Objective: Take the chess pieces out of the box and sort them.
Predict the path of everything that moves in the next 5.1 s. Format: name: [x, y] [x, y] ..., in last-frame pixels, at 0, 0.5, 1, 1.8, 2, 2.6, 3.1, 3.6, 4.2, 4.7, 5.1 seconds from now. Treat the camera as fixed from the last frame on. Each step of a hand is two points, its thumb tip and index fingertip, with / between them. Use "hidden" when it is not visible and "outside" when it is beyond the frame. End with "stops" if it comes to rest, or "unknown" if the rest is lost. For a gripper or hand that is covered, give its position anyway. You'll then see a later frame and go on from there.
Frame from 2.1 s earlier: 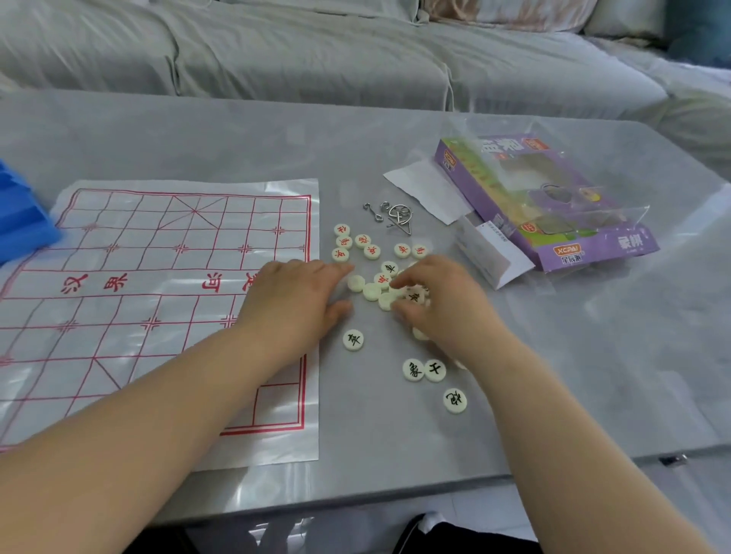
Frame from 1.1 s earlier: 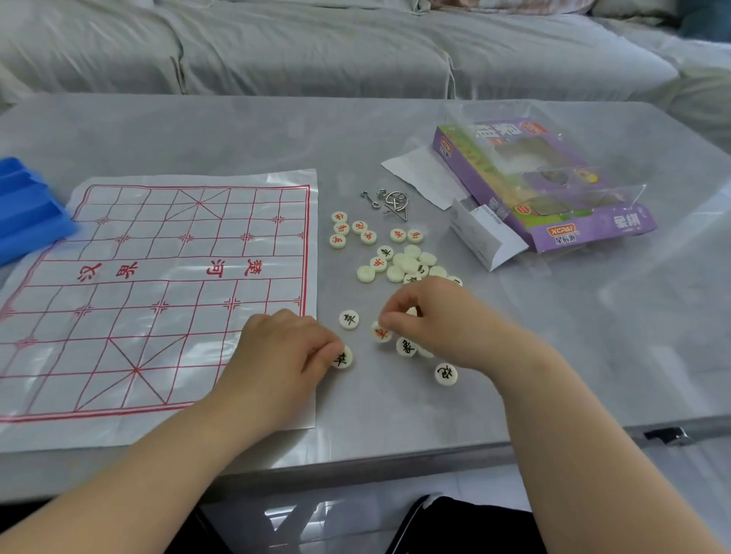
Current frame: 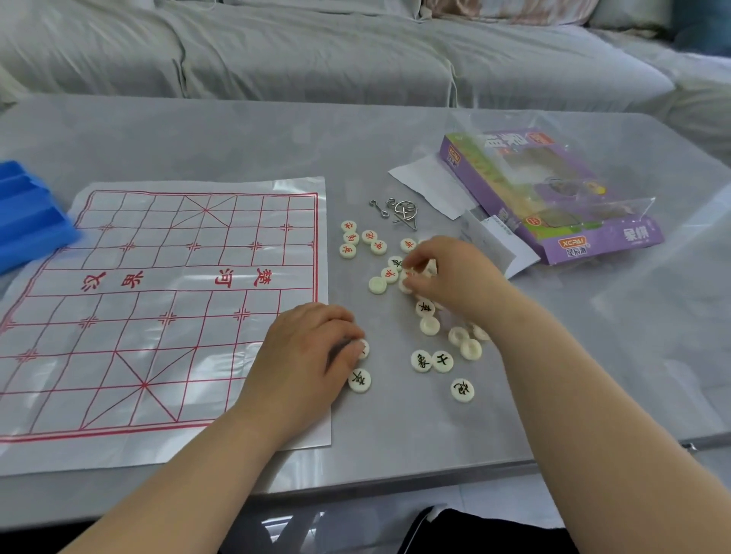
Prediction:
round black soldier chess piece: [361, 348] [359, 348] [365, 363] stops
round red-character chess piece: [407, 278] [389, 242] hidden hidden hidden hidden hidden hidden hidden hidden hidden
round red-character chess piece: [389, 274] [389, 274] [384, 267] [383, 257] stops
round black soldier chess piece: [377, 284] [377, 284] [377, 284] [368, 281] [366, 281] [364, 343] hidden hidden [363, 347] stops
round black chariot chess piece: [396, 263] [396, 263] [396, 263] [407, 265] [416, 260] [395, 370] stops
round red-character chess piece: [429, 326] [429, 326] [429, 326] [429, 326] [429, 326] [429, 326] [429, 326] [430, 323] [390, 311] [363, 276] [365, 264]
round red-character chess piece: [471, 350] [471, 350] [471, 350] [471, 350] [471, 350] [471, 350] [471, 350] [468, 337] [474, 333] [417, 304] [401, 259]
left hand: [361, 341]/[362, 336] [357, 329]/[363, 336] [344, 285]/[349, 285] [377, 258]/[371, 262] [362, 258]/[375, 255] [368, 321]/[377, 314] [428, 301]/[441, 285] [441, 315]/[442, 302] [388, 300]/[397, 290] [360, 264]/[366, 255] [363, 251]/[367, 244]
right hand: [399, 271]/[394, 261] [387, 236]/[384, 217] [381, 261]/[378, 251] [403, 261]/[402, 246] [415, 255]/[411, 239] [383, 358]/[376, 333] [477, 336]/[471, 313] [460, 332]/[455, 316] [470, 324]/[479, 325] [423, 296]/[414, 291] [409, 244]/[391, 244]

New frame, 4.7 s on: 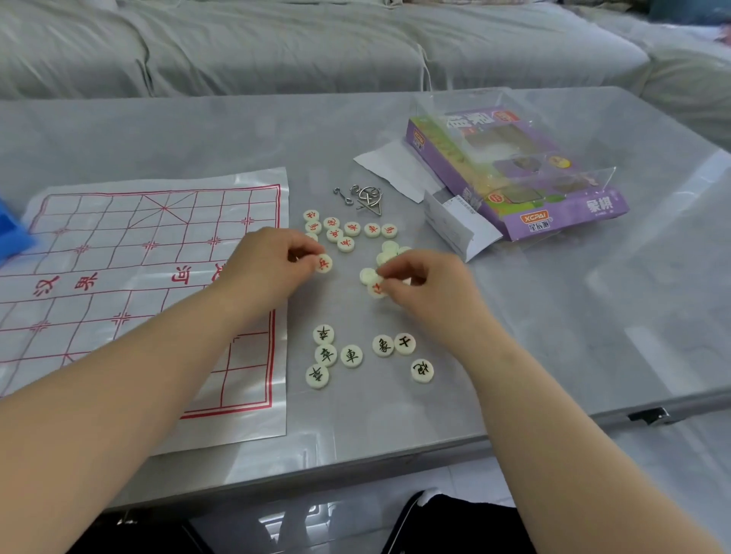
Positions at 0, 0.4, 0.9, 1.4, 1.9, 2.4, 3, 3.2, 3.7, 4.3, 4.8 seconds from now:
round red-character chess piece: [377, 288] [366, 245] [363, 245] [363, 245] [363, 245] [363, 245] [363, 245] [363, 245] [363, 245] [363, 245] hidden
round black soldier chess piece: [380, 287] [380, 287] [380, 287] [380, 287] [366, 300] [337, 324] stops
round black soldier chess piece: [389, 273] [389, 273] [389, 273] [389, 273] [389, 273] [389, 273] [363, 302] [356, 316] stops
round red elephant chess piece: hidden hidden hidden hidden hidden [420, 269] [459, 309] [467, 319] [468, 311] [356, 260] [353, 251]
round red-character chess piece: [368, 275] [368, 275] [368, 275] [368, 275] hidden hidden hidden hidden [349, 274] [329, 278] [340, 290]
round black horse chess piece: hidden hidden hidden hidden hidden [400, 269] [400, 269] [400, 269] [400, 269] [391, 273] [384, 275]
left hand: [318, 251]/[326, 242] [324, 239]/[330, 232] [340, 238]/[348, 227] [389, 284]/[389, 259] [378, 301]/[375, 286] [402, 272]/[404, 250] [374, 300]/[378, 284] [366, 301]/[371, 273] [355, 281]/[354, 260] [320, 269]/[326, 250] [321, 277]/[326, 279]
right hand: [381, 279]/[370, 274] [372, 229]/[355, 230] [379, 277]/[376, 257] [394, 271]/[396, 252] [405, 264]/[408, 252] [415, 255]/[415, 259] [460, 294]/[462, 315] [470, 300]/[464, 313] [461, 310]/[461, 303] [350, 253]/[353, 244] [388, 264]/[389, 252]

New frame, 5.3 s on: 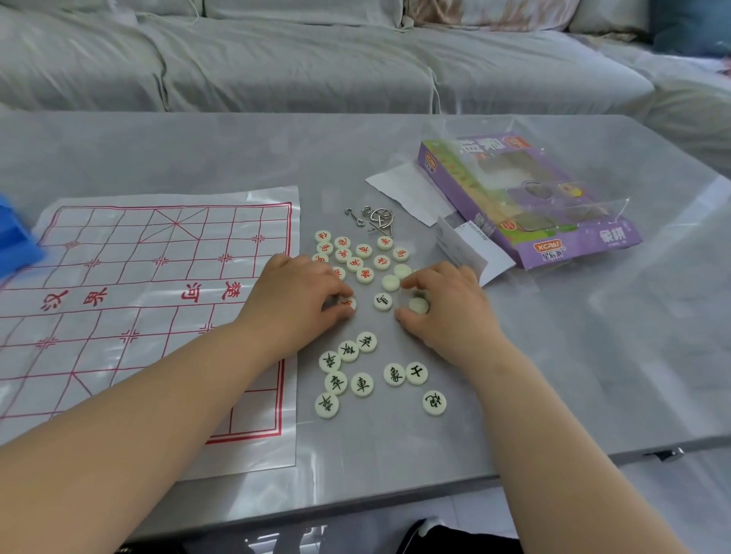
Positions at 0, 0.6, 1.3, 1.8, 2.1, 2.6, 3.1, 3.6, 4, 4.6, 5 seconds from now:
round red-character chess piece: [347, 303] hidden hidden [349, 285] [349, 285] hidden hidden hidden hidden hidden hidden
round black elephant chess piece: hidden [419, 307] [406, 299] [358, 313] [358, 316] [355, 331] stops
round red cannon chess piece: [459, 347] [459, 347] [464, 347] [467, 347] [464, 336] [386, 293] stops
round red-character chess piece: [391, 282] [391, 282] [391, 282] [391, 282] [391, 282] [391, 282] [394, 279] [396, 276] [399, 295] [378, 307] [360, 295]
round black general chess piece: [433, 338] [433, 338] [433, 338] [433, 338] [433, 338] [433, 338] [432, 337] [435, 321] [454, 315] [452, 354] [435, 350]
left hand: [359, 295]/[358, 278] [374, 295]/[386, 290] [406, 288]/[397, 297] [358, 297]/[364, 285] [363, 305]/[368, 291] [356, 287]/[366, 282] [402, 277]/[399, 262] [403, 268]/[393, 271] [395, 277]/[404, 282] [372, 296]/[380, 285] [355, 280]/[355, 276]
right hand: [393, 301]/[395, 278] [439, 300]/[429, 284] [456, 327]/[449, 323] [462, 337]/[457, 325] [457, 331]/[452, 318] [400, 283]/[392, 264] [419, 336]/[420, 317] [431, 309]/[424, 311] [457, 301]/[442, 306] [455, 345]/[445, 344] [443, 337]/[428, 338]

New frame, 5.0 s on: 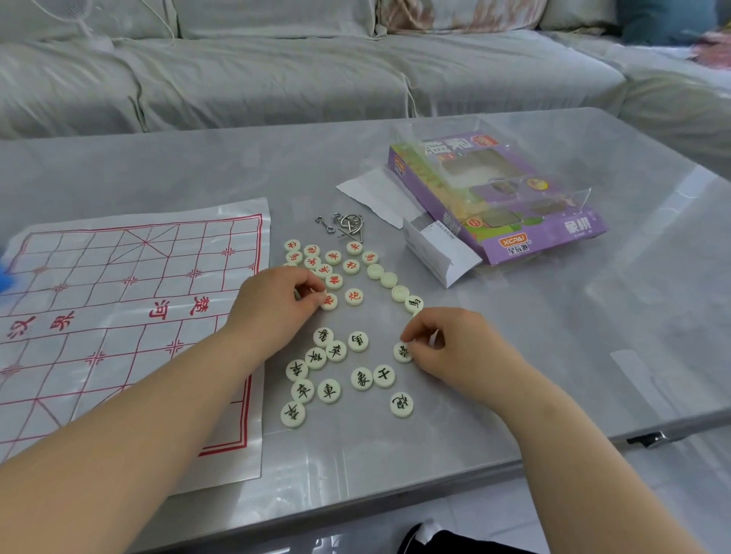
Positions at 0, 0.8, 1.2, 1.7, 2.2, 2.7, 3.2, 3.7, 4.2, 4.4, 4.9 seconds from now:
round black chariot chess piece: [388, 279] [389, 283] [380, 309] [365, 357] [362, 404] stops
round black advisor chess piece: [413, 304] [429, 310] [437, 300] [435, 335] [435, 335] [435, 335] [434, 337] [445, 330] [441, 330] [432, 329] [430, 326]
round black horse chess piece: hidden [430, 338] [430, 338] [433, 363] [435, 373] [449, 372] [437, 374] stops
round red general chess piece: [400, 294] [400, 294] [400, 294] [400, 294] [400, 294] [400, 294] [400, 294] [408, 287] [353, 302] [355, 301] [375, 298]
left hand: [323, 286]/[324, 282] [392, 282]/[404, 266] [393, 264]/[388, 267] [358, 347]/[382, 344] [358, 384]/[379, 374] [342, 375]/[361, 361] [383, 299]/[394, 283] [418, 273]/[409, 265] [353, 281]/[351, 293] [356, 283]/[361, 281] [382, 265]/[380, 270]
right hand: [410, 336]/[395, 339] [414, 302]/[412, 291] [438, 289]/[425, 275] [422, 352]/[424, 352] [428, 369]/[420, 351] [443, 347]/[432, 355] [417, 336]/[422, 318] [460, 303]/[448, 302] [438, 321]/[428, 308] [425, 319]/[418, 308] [426, 313]/[419, 303]

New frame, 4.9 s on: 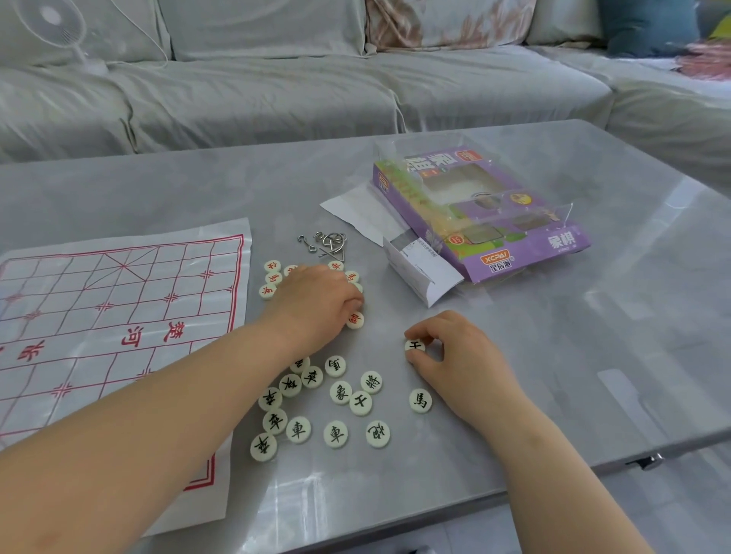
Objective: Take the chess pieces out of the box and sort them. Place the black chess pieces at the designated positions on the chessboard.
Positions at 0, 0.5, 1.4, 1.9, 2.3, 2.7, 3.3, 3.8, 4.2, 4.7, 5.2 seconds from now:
round black soldier chess piece: [274, 420] [274, 420] [274, 420] [274, 420] [274, 420] [274, 420] [274, 420] [274, 420] [272, 416] [267, 390] hidden
round black soldier chess piece: [270, 399] [270, 399] [270, 399] [270, 399] [270, 399] [270, 399] [270, 399] [270, 399] [270, 395] [270, 379] [257, 373]
round black advisor chess piece: [415, 346] [416, 350] [401, 353] [401, 353] [401, 353] [401, 353] [401, 353] [401, 353] [401, 353] [391, 347] [390, 345]
round black horse chess piece: [420, 400] [420, 400] [420, 400] [420, 400] [420, 400] [420, 400] [420, 400] [420, 400] [420, 400] [390, 361] hidden
round red general chess piece: [355, 320] [362, 307] [356, 305] stops
round black cannon chess piece: [354, 291] [354, 291] [364, 287] [366, 292] [381, 285] [315, 347] stops
left hand: [361, 286]/[362, 290] [370, 302]/[372, 257] [364, 262]/[358, 281] [378, 266]/[373, 266] [392, 281]/[393, 266] [323, 346]/[327, 331] [308, 333]/[319, 324] [286, 403]/[291, 350] [286, 395]/[298, 352] [275, 381]/[290, 347] [263, 367]/[268, 360]
right hand: [406, 335]/[399, 324] [404, 342]/[394, 324] [404, 341]/[391, 327] [406, 335]/[395, 326] [413, 340]/[405, 327] [369, 363]/[359, 321] [348, 360]/[336, 324] [381, 370]/[374, 332] [392, 396]/[378, 353] [372, 358]/[354, 337] [371, 354]/[361, 336]

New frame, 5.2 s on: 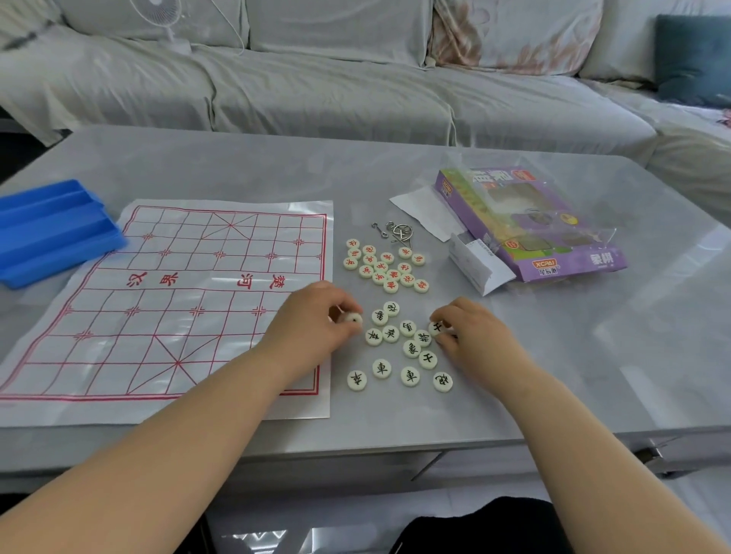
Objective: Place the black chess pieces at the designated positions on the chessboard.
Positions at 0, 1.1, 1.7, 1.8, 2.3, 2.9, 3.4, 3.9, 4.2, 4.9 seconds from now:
round black soldier chess piece: [356, 379] [356, 379] [356, 379] [356, 379] [356, 379] [356, 379] [359, 383] [362, 387] [327, 359] [230, 341]
round black soldier chess piece: [354, 320] [256, 325] stops
round black chariot chess piece: [382, 368] [382, 368] [382, 368] [382, 368] [385, 369] [339, 333] [252, 363] [247, 359] stops
round black advisor chess piece: [436, 327] [274, 340] [268, 338] stops
round black advisor chess piece: [427, 359] [427, 359] [427, 359] [427, 359] [422, 362] [413, 350] [283, 363] stops
round black cannon chess piece: [442, 382] [442, 382] [442, 382] [442, 382] [437, 371] [427, 355] [302, 367] stops
left hand: [360, 316]/[365, 311] [241, 329]/[243, 299] [369, 391]/[375, 343] [385, 393]/[388, 339] [394, 356]/[401, 342] [343, 326]/[355, 306] [256, 359]/[265, 332] [380, 378]/[388, 339] [340, 350]/[354, 324] [239, 337]/[248, 310]
right hand: [436, 323]/[425, 310] [268, 337]/[259, 302] [421, 363]/[417, 328] [419, 379]/[418, 338] [417, 356]/[418, 342] [410, 346]/[408, 335] [276, 359]/[277, 337] [394, 341]/[395, 317] [385, 335]/[381, 320] [372, 309]/[356, 301]

